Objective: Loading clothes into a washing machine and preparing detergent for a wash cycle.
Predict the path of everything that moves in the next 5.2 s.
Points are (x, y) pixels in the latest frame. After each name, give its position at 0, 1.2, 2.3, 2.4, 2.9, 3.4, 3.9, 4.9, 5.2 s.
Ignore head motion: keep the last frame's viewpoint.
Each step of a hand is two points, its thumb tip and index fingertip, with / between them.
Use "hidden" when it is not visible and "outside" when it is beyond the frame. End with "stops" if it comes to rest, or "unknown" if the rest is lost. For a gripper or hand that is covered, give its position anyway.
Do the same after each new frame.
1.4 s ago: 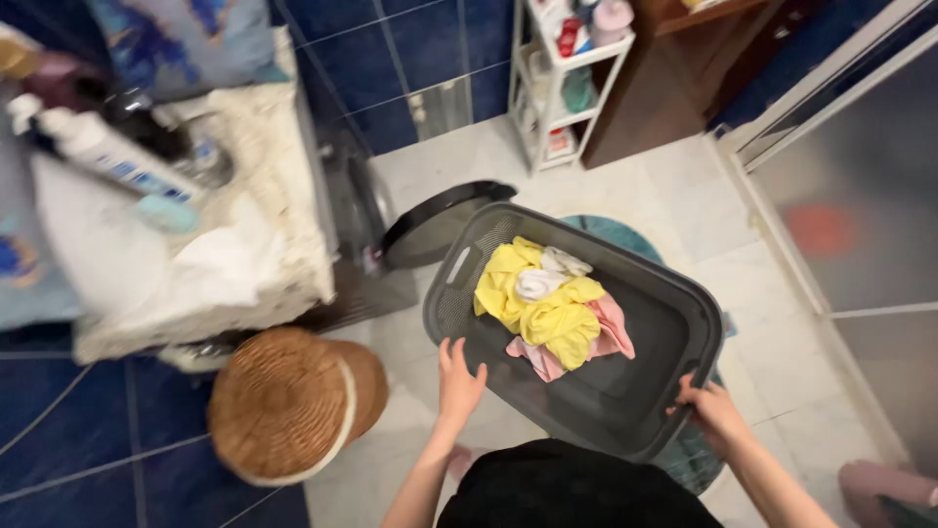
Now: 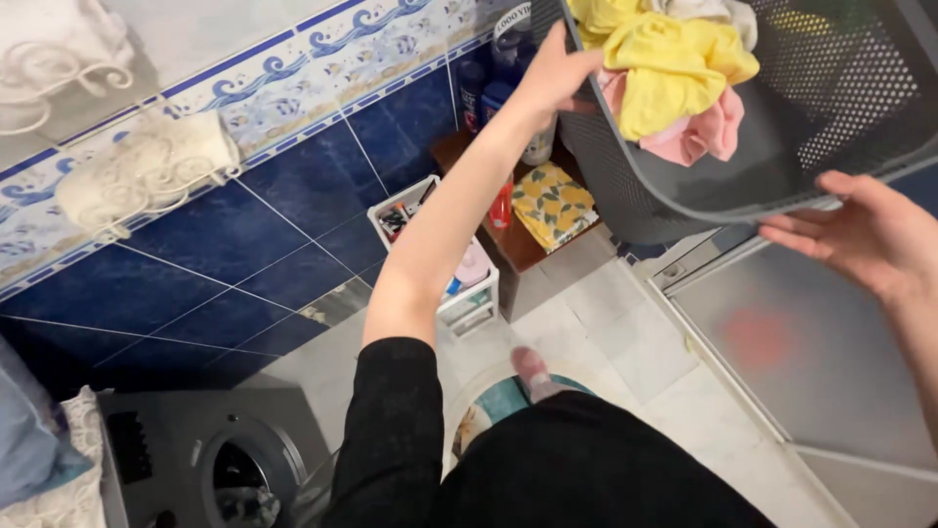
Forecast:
gray plastic laundry basket with clothes: (747, 95) (829, 31) hidden hidden hidden hidden hidden hidden hidden
round wicker lid: outside outside outside outside outside outside outside (313, 485) (305, 477)
left hand: (608, 63)/(587, 23) outside outside outside outside outside outside outside outside
right hand: (826, 182)/(814, 186) outside/(935, 138) outside outside outside (265, 522)/(278, 512) outside (365, 456)/(359, 457) (329, 440)/(321, 442)

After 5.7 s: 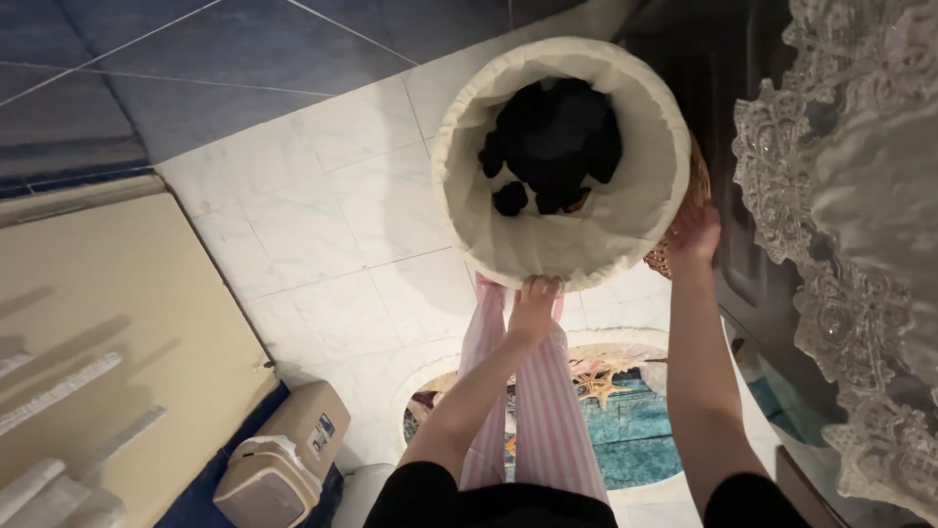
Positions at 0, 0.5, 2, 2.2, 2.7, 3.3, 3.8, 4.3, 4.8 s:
round wicker lid: (683, 213) (672, 262) (665, 288) (656, 280) (677, 241) stops
round washing machine door: (842, 458) (842, 458) (842, 458) (842, 458) (842, 458) (842, 458) outside outside outside
dark sock: hidden hidden (567, 177) (554, 202) (588, 394) (832, 465) outside hidden hidden
left hand: (549, 308)/(557, 279) (507, 364)/(494, 334) (568, 202)/(566, 180) (552, 232)/(551, 212) (583, 376)/(582, 346) (806, 469)/(791, 446) outside outside (925, 477)/outside
right hand: (711, 205)/(688, 191) (689, 217)/(707, 201) (671, 253)/(681, 226) (674, 254)/(679, 228) (582, 414)/(593, 356) (910, 499)/(926, 476) outside outside outside

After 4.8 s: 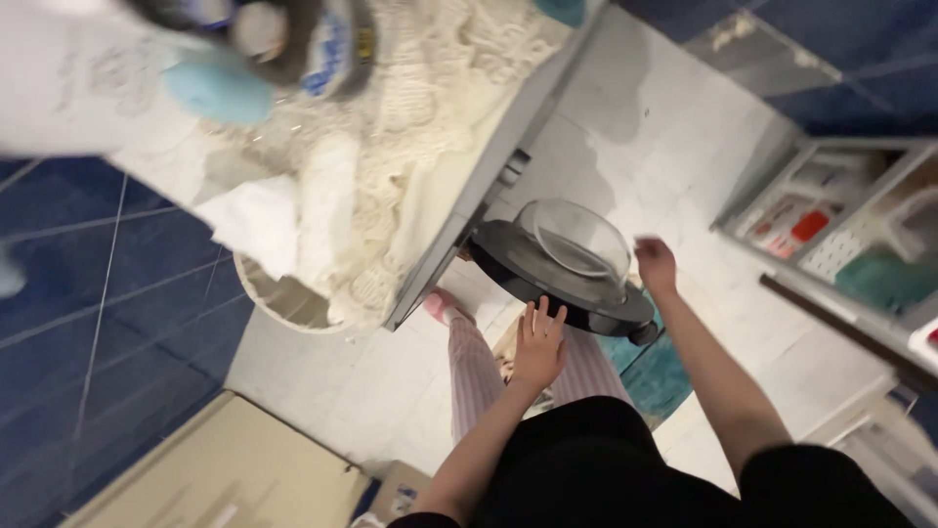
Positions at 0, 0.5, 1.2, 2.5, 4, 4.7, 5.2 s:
round washing machine door: (564, 271) (507, 311) stops
dark sock: hidden hidden hidden (288, 262) (508, 397) (477, 418) (570, 371)
dark navy sock: hidden hidden hidden (286, 282) (469, 458) (451, 457) (455, 444)
left hand: (562, 344)/(561, 307) (441, 353)/(422, 334) (349, 389)/(339, 378) (279, 372)/(270, 367) (461, 403)/(474, 386) (433, 406)/(449, 391) (446, 403)/(447, 395)
right hand: (638, 249)/(638, 240) (488, 308)/(483, 302) (345, 316)/(349, 312) (308, 277)/(309, 267) (517, 371)/(496, 350) (495, 430)/(473, 406) (684, 326)/(686, 310)

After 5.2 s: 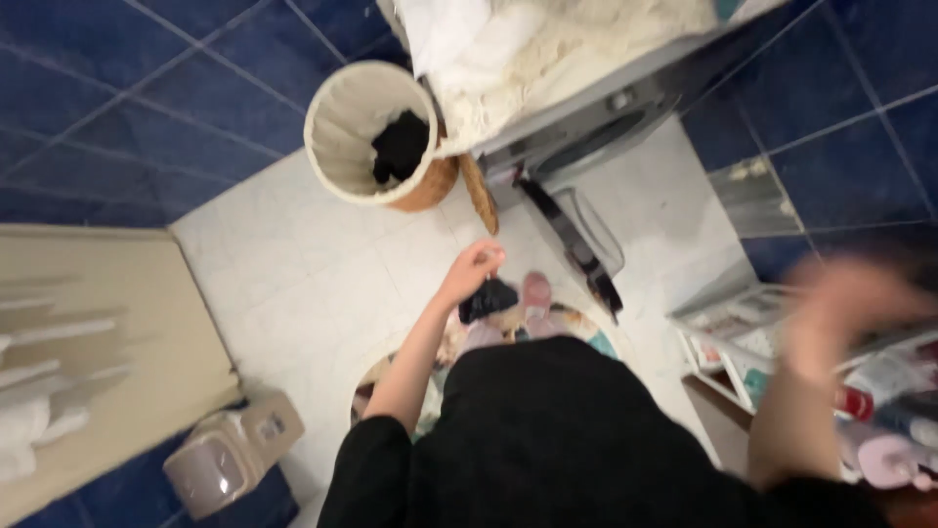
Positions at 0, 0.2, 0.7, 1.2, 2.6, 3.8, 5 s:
dark sock: (616, 281) (635, 290) (599, 255) (633, 276) hidden hidden hidden
dark navy sock: (488, 299) (506, 306) (560, 309) (468, 326) (508, 232) (451, 247) hidden
left hand: (503, 255)/(504, 253) (542, 269)/(536, 242) (597, 286)/(608, 263) (453, 307)/(458, 304) (490, 240)/(491, 223) (378, 227)/(393, 226) (479, 322)/(477, 319)
right hand: (722, 281)/(725, 274) (640, 286)/(636, 281) (584, 275)/(591, 243) (633, 269)/(645, 276) (518, 243)/(532, 232) (604, 277)/(608, 270) (642, 121)/(636, 117)

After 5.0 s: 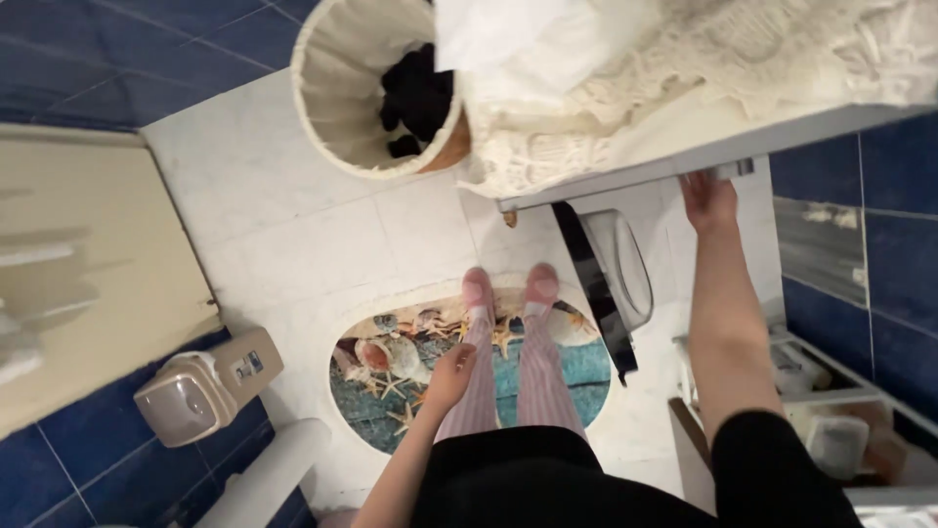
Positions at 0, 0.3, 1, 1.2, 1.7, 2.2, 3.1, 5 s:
black leggings: (418, 91) (418, 91) (418, 91) (418, 91) (421, 73) (384, 80) (300, 131) (244, 359)
left hand: (473, 360)/(471, 353) (452, 332)/(451, 325) (369, 253)/(362, 236) (357, 249)/(352, 230) (354, 232)/(347, 217) (352, 227)/(346, 214) (212, 95)/(284, 76) (59, 327)/(3, 334)
right hand: (709, 166)/(705, 158) (672, 295)/(674, 287) (484, 250)/(487, 244) (434, 179)/(438, 172) (444, 109)/(460, 85) (421, 104)/(429, 109) (426, 201)/(418, 129) (457, 304)/(475, 285)

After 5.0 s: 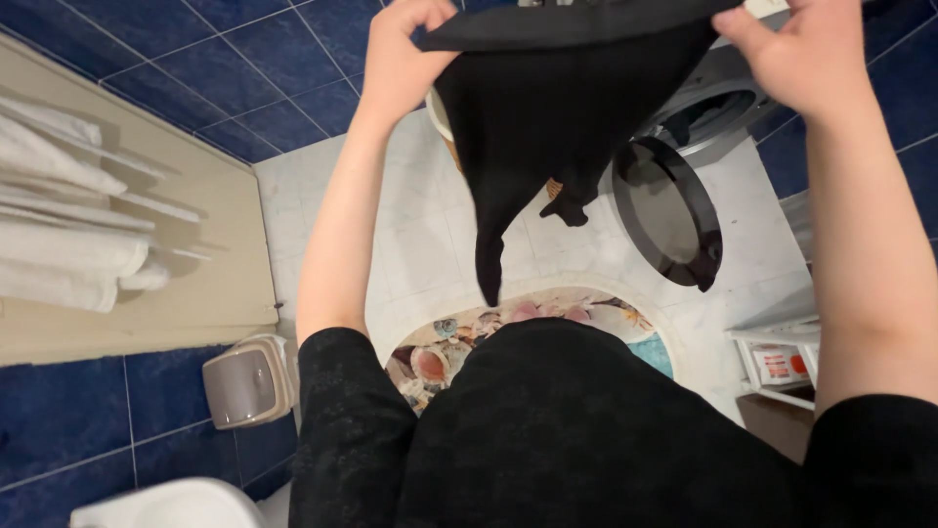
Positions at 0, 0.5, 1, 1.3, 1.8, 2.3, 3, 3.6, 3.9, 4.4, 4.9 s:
round washing machine door: (667, 213) (667, 213) (667, 213) (667, 213) (667, 213) (667, 213) (715, 209) (701, 216) (709, 210) (723, 216) (709, 223)
black leggings: (550, 103) (562, 169) (560, 170) (679, 239) (645, 311) (818, 289) (702, 166) hidden hidden hidden hidden
left hand: (465, 40)/(431, 42) (609, 111)/(578, 94) (542, 160)/(560, 160) (528, 295)/(550, 287) (620, 278)/(637, 295) (794, 271)/(787, 253) (730, 206)/(735, 193) (738, 227)/(741, 217) (737, 219)/(742, 208) (743, 222)/(748, 210) (748, 242)/(747, 235)
right hand: (732, 17)/outside (601, 150)/(581, 72) unknown

